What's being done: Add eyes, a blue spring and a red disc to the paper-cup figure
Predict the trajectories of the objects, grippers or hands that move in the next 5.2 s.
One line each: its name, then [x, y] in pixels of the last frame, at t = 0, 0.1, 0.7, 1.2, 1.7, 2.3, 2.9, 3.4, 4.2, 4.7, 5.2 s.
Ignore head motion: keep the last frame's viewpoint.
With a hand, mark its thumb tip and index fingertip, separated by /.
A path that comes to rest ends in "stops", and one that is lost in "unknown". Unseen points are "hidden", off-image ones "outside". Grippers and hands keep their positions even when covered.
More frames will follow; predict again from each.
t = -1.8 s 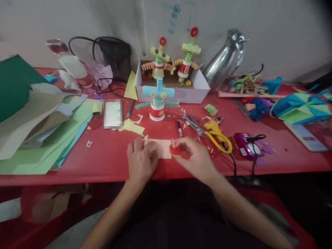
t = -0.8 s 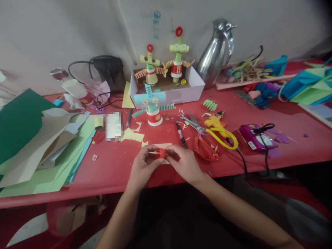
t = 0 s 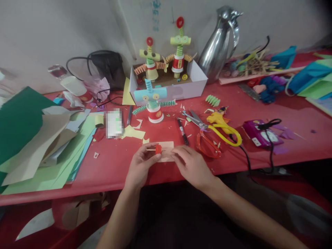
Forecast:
red plastic cap with a small stick: [158, 149] [161, 149] [161, 149] [167, 147] [168, 147] [166, 147] [167, 146] [167, 148] [164, 146] [158, 145] [157, 145]
left hand: [161, 154]/[157, 145] [163, 154]/[159, 146] [164, 153]/[160, 147] [169, 152]/[166, 143] [166, 151]/[167, 144] [166, 152]/[169, 143] [168, 151]/[170, 147] [168, 150]/[171, 147] [167, 151]/[160, 142] [162, 151]/[158, 141] [160, 149]/[157, 141]
right hand: [176, 153]/[171, 153] [187, 149]/[182, 149] [203, 145]/[198, 138] [176, 165]/[167, 162] [169, 149]/[166, 143] [166, 149]/[163, 142] [167, 149]/[162, 145] [167, 148]/[162, 146] [169, 147]/[166, 144] [165, 149]/[164, 143] [171, 149]/[168, 144]

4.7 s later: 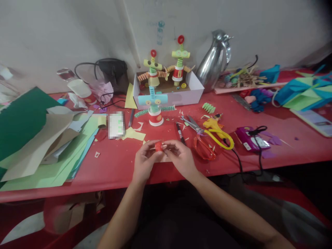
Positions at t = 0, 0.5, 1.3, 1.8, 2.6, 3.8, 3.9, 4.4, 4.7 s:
red plastic cap with a small stick: [159, 146] [157, 146] [154, 144] [156, 144] [156, 143] [149, 143] [148, 145] [153, 152] [154, 149]
scissors with red and yellow handles: [200, 131] [200, 131] [200, 131] [200, 131] [200, 131] [189, 159] [183, 160] [177, 157] [177, 156]
left hand: [162, 152]/[159, 142] [161, 150]/[158, 142] [158, 148]/[155, 139] [156, 147]/[155, 139] [156, 147]/[153, 140] [148, 147]/[145, 140] [150, 148]/[148, 142] [160, 152]/[160, 147] [161, 149]/[161, 144]
right hand: [165, 149]/[164, 144] [170, 150]/[168, 145] [169, 160]/[167, 160] [171, 165]/[166, 162] [209, 148]/[208, 136] [187, 184]/[191, 154] [179, 186]/[185, 154] [175, 173]/[176, 150] [180, 167]/[176, 150]

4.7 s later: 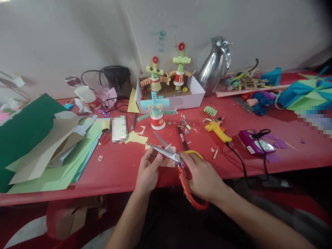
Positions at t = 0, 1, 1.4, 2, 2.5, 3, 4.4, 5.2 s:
red plastic cap with a small stick: [156, 153] [160, 155] [162, 155] [161, 155] [164, 157] [165, 159] [165, 156] [166, 154]
scissors with red and yellow handles: [179, 160] [179, 159] [181, 160] [181, 160] [183, 161] [185, 164] [186, 166] [206, 144]
left hand: [163, 153]/[163, 148] [165, 154]/[164, 148] [165, 154]/[164, 148] [165, 152]/[166, 149] [167, 155]/[168, 153] [168, 155]/[169, 155] [163, 156]/[167, 160] [167, 159]/[166, 151]
right hand: [183, 171]/[178, 154] [183, 172]/[177, 160] [184, 173]/[179, 163] [186, 172]/[179, 162] [184, 174]/[178, 162] [187, 174]/[182, 166] [188, 177]/[185, 172] [207, 150]/[207, 142]

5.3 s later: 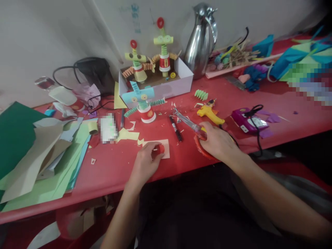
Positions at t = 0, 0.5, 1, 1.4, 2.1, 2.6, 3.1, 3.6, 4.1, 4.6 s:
scissors with red and yellow handles: [199, 130] [194, 128] [191, 127] [194, 132] stops
black marker pen: [175, 129] [175, 129] [175, 129] [174, 125] [186, 126] [178, 128] [178, 139] [191, 133] [169, 121] [152, 134]
right hand: [200, 135]/[200, 128] [198, 135]/[199, 130] [195, 133]/[189, 128] [178, 130]/[173, 130] [181, 126]/[180, 126] [172, 130]/[172, 134] [171, 140]/[170, 142] [182, 135]/[181, 137] [163, 127]/[165, 129] [151, 142]/[154, 143]

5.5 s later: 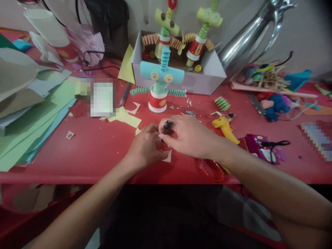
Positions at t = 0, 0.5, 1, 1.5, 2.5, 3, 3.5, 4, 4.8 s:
black marker pen: [167, 128] [171, 130] [172, 129] [175, 125] [177, 126] [187, 130] [198, 155] [191, 165] [201, 146]
left hand: [163, 150]/[163, 147] [165, 149]/[165, 138] [165, 148]/[161, 141] [166, 148]/[167, 141] [166, 145]/[168, 143] [166, 143]/[168, 142] [169, 142]/[168, 143] stops
right hand: [164, 134]/[163, 138] [165, 134]/[165, 138] [167, 132]/[167, 137] [169, 131]/[169, 134] [173, 129]/[172, 133] [182, 133]/[182, 137] [192, 154]/[190, 156] [183, 162]/[181, 162] [193, 145]/[191, 147]

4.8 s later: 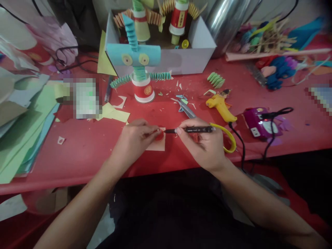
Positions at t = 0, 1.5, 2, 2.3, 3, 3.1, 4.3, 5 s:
red plastic cap with a small stick: [159, 134] [96, 129] stops
black marker pen: [189, 130] [183, 154] [173, 120] [175, 121] stops
small peach paper sheet: [150, 140] [150, 140] [150, 142] [151, 147] [148, 155] [147, 156] [141, 155] [143, 137]
left hand: [159, 131]/[161, 131] [99, 125]/[94, 117] [143, 145]/[147, 138] [141, 148]/[143, 132] [132, 162]/[125, 144] [132, 163]/[124, 145] [137, 163]/[127, 143] [137, 135]/[132, 126]
right hand: [180, 130]/[179, 132] [174, 152]/[173, 152] [179, 126]/[166, 120] [156, 143]/[151, 132] [156, 158]/[155, 150] [155, 159]/[155, 155] [151, 160]/[148, 159] [153, 145]/[154, 133]

